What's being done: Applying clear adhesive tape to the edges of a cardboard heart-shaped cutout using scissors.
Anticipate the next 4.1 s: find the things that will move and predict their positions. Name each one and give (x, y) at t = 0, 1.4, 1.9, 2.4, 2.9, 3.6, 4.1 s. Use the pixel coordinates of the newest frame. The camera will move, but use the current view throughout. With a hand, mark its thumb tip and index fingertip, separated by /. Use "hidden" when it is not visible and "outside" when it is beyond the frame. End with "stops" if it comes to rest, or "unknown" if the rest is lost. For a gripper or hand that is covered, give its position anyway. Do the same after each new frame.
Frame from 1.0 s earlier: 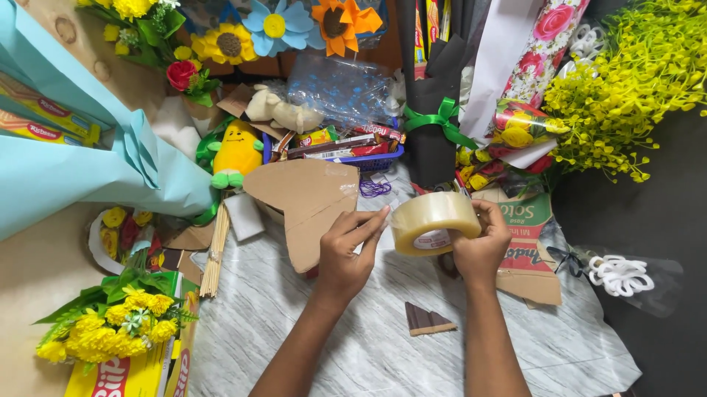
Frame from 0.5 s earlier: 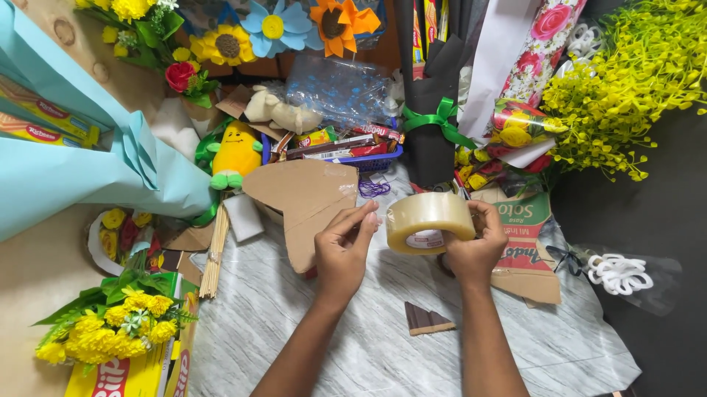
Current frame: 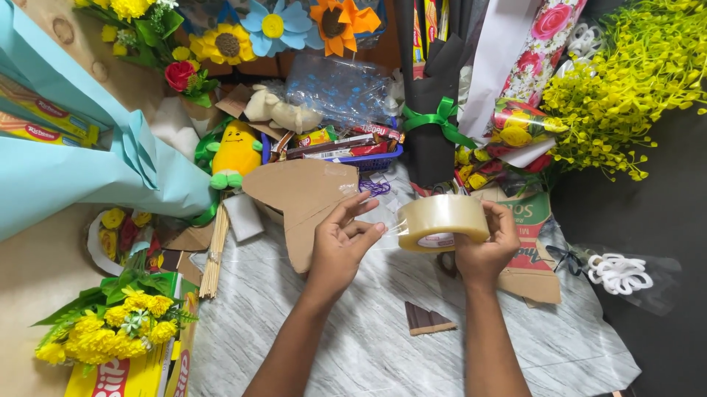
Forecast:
roll of clear adhesive tape: (442, 224) (419, 230) (420, 230) (420, 229) (423, 233) stops
left hand: (382, 227)/(367, 193) (372, 226)/(381, 211) (373, 226)/(386, 214) (370, 232)/(383, 213) (384, 225)/(389, 219) (375, 220)/(382, 216) (393, 233)/(377, 215)
right hand: (454, 214)/(480, 206) (427, 231)/(444, 211) (430, 229)/(444, 212) (430, 227)/(444, 211) (434, 227)/(444, 216) (424, 227)/(437, 211) (410, 226)/(414, 216)

